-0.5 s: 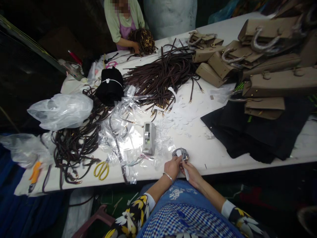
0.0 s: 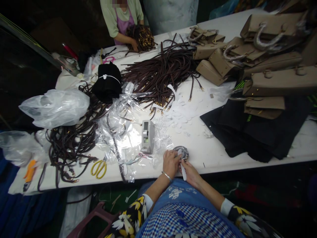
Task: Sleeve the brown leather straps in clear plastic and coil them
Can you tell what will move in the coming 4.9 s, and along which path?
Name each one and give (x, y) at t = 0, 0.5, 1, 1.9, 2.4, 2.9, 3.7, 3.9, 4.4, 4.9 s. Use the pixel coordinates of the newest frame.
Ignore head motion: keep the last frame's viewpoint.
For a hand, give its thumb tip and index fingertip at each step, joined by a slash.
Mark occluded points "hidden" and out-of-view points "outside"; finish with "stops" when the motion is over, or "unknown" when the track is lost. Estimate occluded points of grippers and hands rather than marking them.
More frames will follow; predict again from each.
left hand: (179, 160)/(183, 156) (180, 160)/(181, 155) (180, 161)/(181, 157) (180, 160)/(181, 156) (180, 158)/(180, 154) (177, 157)/(179, 154) (178, 157)/(179, 153) (177, 157)/(178, 153) (174, 154)/(174, 151) (176, 155)/(177, 152)

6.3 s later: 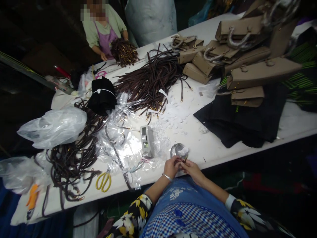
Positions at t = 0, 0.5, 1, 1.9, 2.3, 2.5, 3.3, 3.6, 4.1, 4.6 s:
coiled brown strap in clear plastic: (179, 153) (183, 154) (179, 157) (178, 163) (177, 166) (177, 167) (177, 169) (176, 169) stops
left hand: (179, 162)/(181, 158) (184, 149)/(188, 147) (179, 154)/(184, 150) (176, 159)/(176, 153) (175, 164)/(177, 157) (175, 163)/(177, 157) (175, 167)/(178, 160) (176, 166)/(176, 156) stops
right hand: (181, 162)/(179, 161) (188, 159)/(185, 157) (187, 156)/(187, 151) (185, 161)/(183, 158) (183, 163)/(181, 160) (183, 163)/(182, 160) (180, 165)/(180, 165) (180, 165)/(179, 165) (178, 162)/(179, 162) (179, 165)/(178, 163)

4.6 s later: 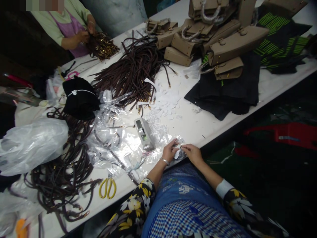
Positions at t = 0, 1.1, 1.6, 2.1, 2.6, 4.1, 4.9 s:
coiled brown strap in clear plastic: (179, 153) (177, 151) (177, 152) (177, 151) (180, 152) (182, 154) (186, 147)
left hand: (178, 149)/(177, 139) (174, 147)/(177, 146) (174, 147)/(175, 145) (169, 144)/(168, 143) (177, 148)/(181, 143) (183, 149)/(184, 147) (184, 146)/(187, 143)
right hand: (182, 147)/(181, 146) (180, 149)/(178, 142) (176, 149)/(175, 141) (179, 146)/(177, 144) (181, 145)/(179, 141) (185, 148)/(182, 149) (188, 146)/(184, 148)

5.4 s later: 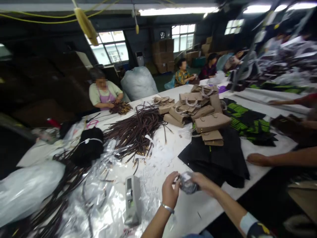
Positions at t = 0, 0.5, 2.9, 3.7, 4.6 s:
long brown strap in clear plastic sleeve: outside outside outside outside (20, 202)
empty clear plastic sleeve: hidden hidden outside outside (6, 158)
left hand: (179, 182)/(181, 176) (144, 197)/(147, 191) unknown
right hand: (187, 175)/(187, 176) (167, 163)/(167, 163) outside (76, 225)/(80, 226) (5, 202)/outside

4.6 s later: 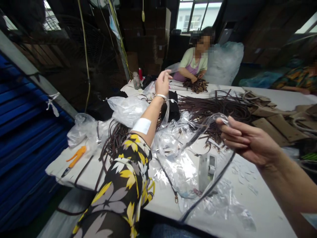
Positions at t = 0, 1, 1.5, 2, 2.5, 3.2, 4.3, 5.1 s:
long brown strap in clear plastic sleeve: (220, 126) outside hidden hidden hidden hidden hidden hidden
right hand: (228, 120)/(219, 123) outside outside unknown

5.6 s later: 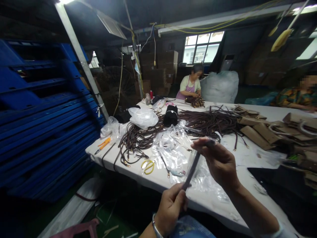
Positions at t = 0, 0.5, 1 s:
long brown strap in clear plastic sleeve: (194, 165) (177, 180) (182, 174)
left hand: (183, 191)/(190, 190) (166, 172)/(169, 182) (182, 193)/(189, 195)
right hand: (202, 149)/(199, 143) (183, 188)/(181, 190) (186, 168)/(178, 171)

